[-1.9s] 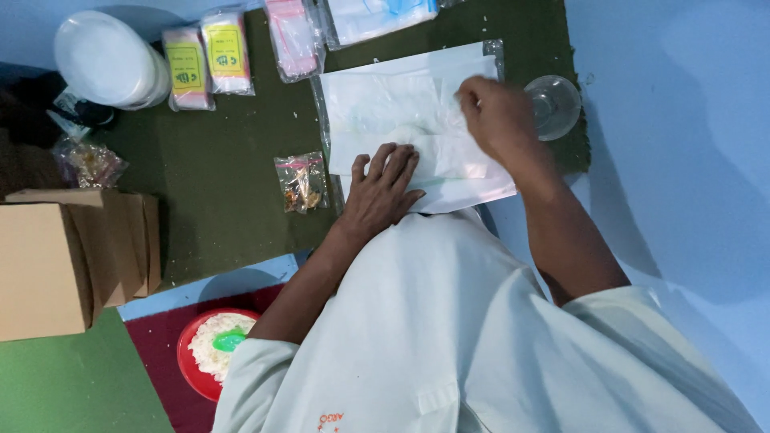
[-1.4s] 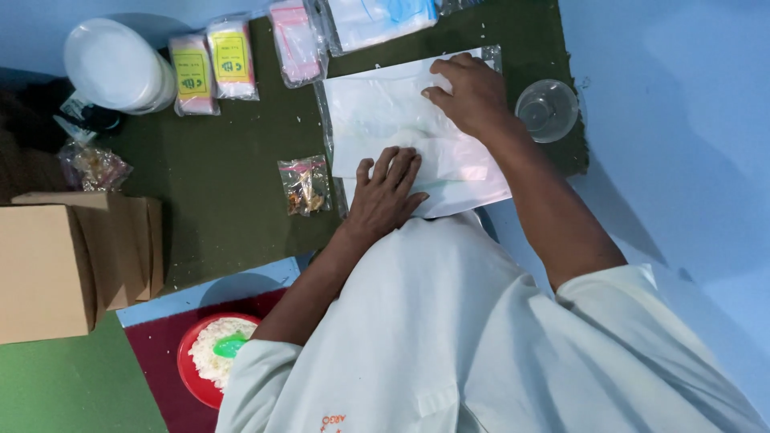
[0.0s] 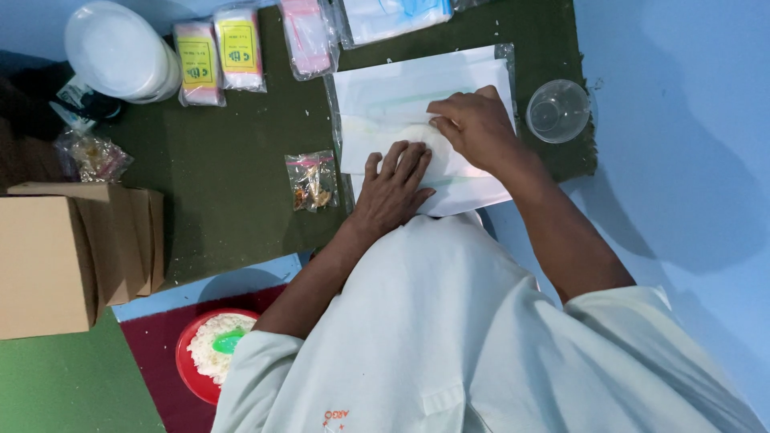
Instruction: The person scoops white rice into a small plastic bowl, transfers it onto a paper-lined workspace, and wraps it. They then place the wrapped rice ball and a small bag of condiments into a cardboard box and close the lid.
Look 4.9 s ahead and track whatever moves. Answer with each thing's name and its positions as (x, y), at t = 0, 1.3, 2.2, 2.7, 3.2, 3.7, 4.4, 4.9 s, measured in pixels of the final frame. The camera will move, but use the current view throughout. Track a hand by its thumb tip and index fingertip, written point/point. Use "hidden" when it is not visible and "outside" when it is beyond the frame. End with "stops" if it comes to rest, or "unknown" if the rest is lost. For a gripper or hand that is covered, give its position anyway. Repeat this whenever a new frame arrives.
left hand: (433, 188)/(430, 152) (430, 171)/(421, 145) (424, 158)/(421, 157) (427, 149)/(426, 150) (426, 148)/(424, 148) (420, 152)/(421, 152) (361, 140)/(350, 125) (349, 130)/(336, 111)
right hand: (437, 120)/(427, 109) (430, 150)/(427, 146) (430, 160)/(431, 161) (438, 160)/(442, 143) (433, 155)/(423, 140) (422, 149)/(428, 149) (402, 149)/(398, 122) (404, 149)/(399, 133)

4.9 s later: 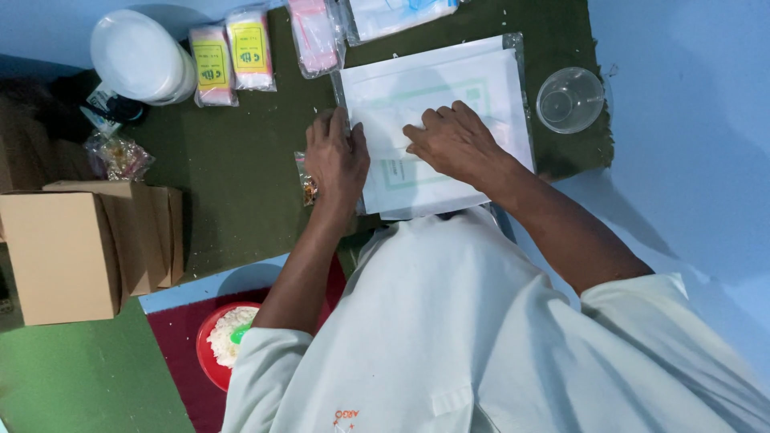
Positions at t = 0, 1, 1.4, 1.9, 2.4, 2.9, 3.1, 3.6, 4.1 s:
left hand: (357, 128)/(344, 110) (372, 126)/(359, 103) (367, 122)/(359, 117) (365, 120)/(359, 116) (378, 127)/(356, 111) (370, 132)/(357, 127) (375, 133)/(363, 128) (380, 123)/(365, 132) (379, 163)/(380, 172)
right hand: (412, 146)/(406, 130) (408, 147)/(411, 136) (410, 148)/(413, 136) (410, 161)/(411, 145) stops

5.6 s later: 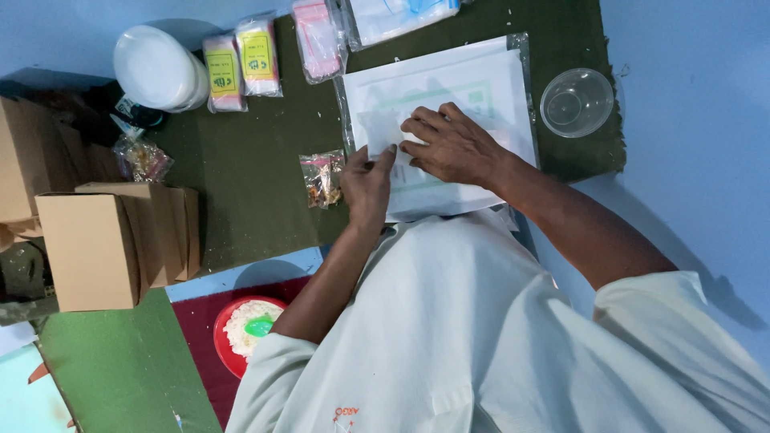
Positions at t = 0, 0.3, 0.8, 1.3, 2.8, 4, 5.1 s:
white rice ball in translucent plastic wrap: (417, 136) (418, 136) (421, 137) (428, 138) (428, 136) (434, 132) (452, 133)
left hand: (397, 147)/(388, 147) (392, 139)/(389, 135) (397, 140)/(393, 131) (402, 141)/(400, 132) (459, 181)/(458, 162) (429, 143)/(423, 112) (446, 152)/(428, 110)
right hand: (404, 159)/(407, 146) (405, 157)/(409, 146) (402, 161)/(411, 145) (417, 164)/(416, 143) (433, 128)/(443, 109) (446, 107)/(444, 112) (474, 153)/(488, 134)

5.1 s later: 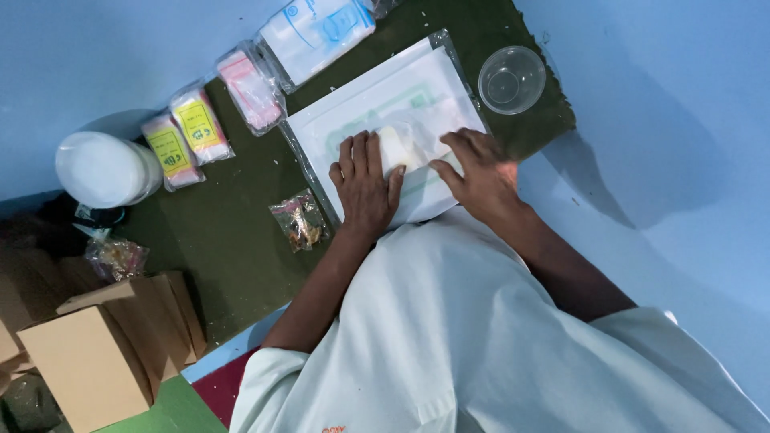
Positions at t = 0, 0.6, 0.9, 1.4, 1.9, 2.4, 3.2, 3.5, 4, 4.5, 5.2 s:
right hand: (431, 158)/(438, 137) (426, 142)/(419, 135) (431, 139)/(431, 136) (440, 138)/(438, 121) (461, 142)/(457, 129) (425, 142)/(418, 131) (436, 145)/(426, 136) (436, 157)/(419, 145) (460, 152)/(443, 134) (445, 167)/(429, 146) (494, 165)/(487, 138)

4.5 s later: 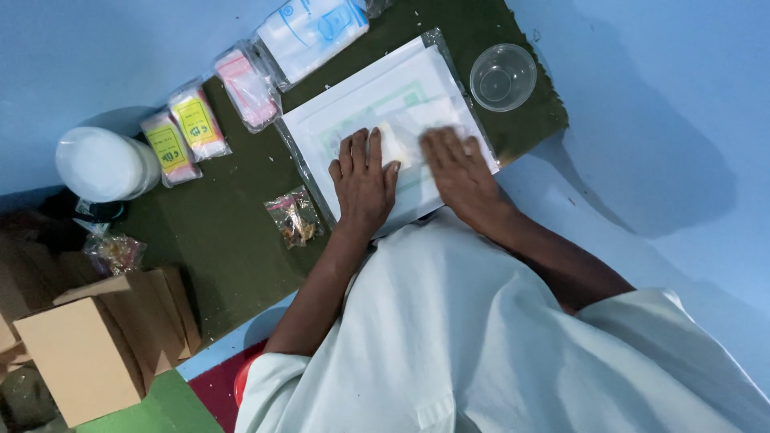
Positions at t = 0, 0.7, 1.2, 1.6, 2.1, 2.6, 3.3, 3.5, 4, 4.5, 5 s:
white rice ball in translucent plastic wrap: (403, 141) (405, 139) (405, 138) (404, 140) (405, 140) (404, 140) (405, 140) (405, 141) (400, 142) (392, 147) (383, 159)
left hand: (399, 160)/(377, 129) (399, 161)/(376, 129) (399, 160)/(376, 127) (399, 161)/(375, 129) (399, 161)/(377, 129) (396, 166)/(377, 134) (397, 165)/(382, 134) (398, 164)/(386, 135) (401, 165)/(385, 131) (402, 163)/(382, 134) (411, 178)/(359, 130)
right hand: (437, 164)/(421, 142) (487, 162)/(480, 135) (500, 179)/(498, 138) (432, 162)/(436, 131) (434, 130)/(433, 109) (423, 116)/(423, 102) (419, 110)/(433, 113) (414, 121)/(424, 100) (407, 118)/(406, 110) (391, 135)/(388, 127) (373, 142)/(371, 143)

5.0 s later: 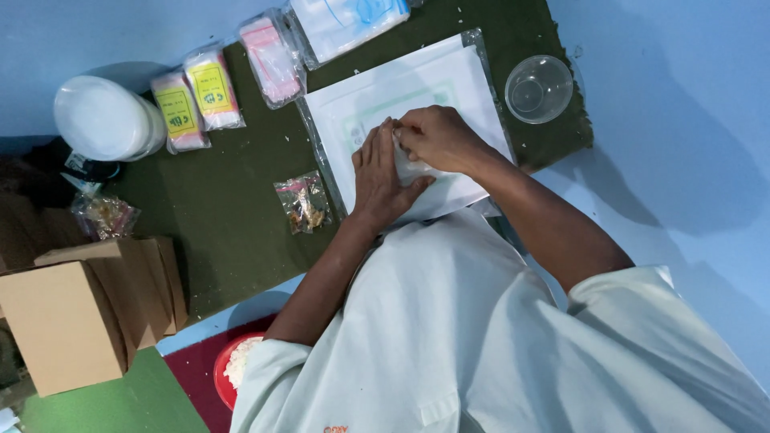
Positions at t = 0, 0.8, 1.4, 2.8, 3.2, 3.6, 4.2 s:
left hand: (432, 177)/(388, 121) (412, 166)/(401, 134) (394, 158)/(387, 131) (401, 169)/(395, 139) (409, 183)/(394, 144) (404, 177)/(391, 143) (399, 171)/(382, 140)
right hand: (401, 135)/(397, 136) (415, 125)/(403, 119) (438, 121)/(421, 110) (393, 153)/(390, 120) (394, 179)/(392, 119) (426, 149)/(419, 119) (399, 154)/(391, 125)

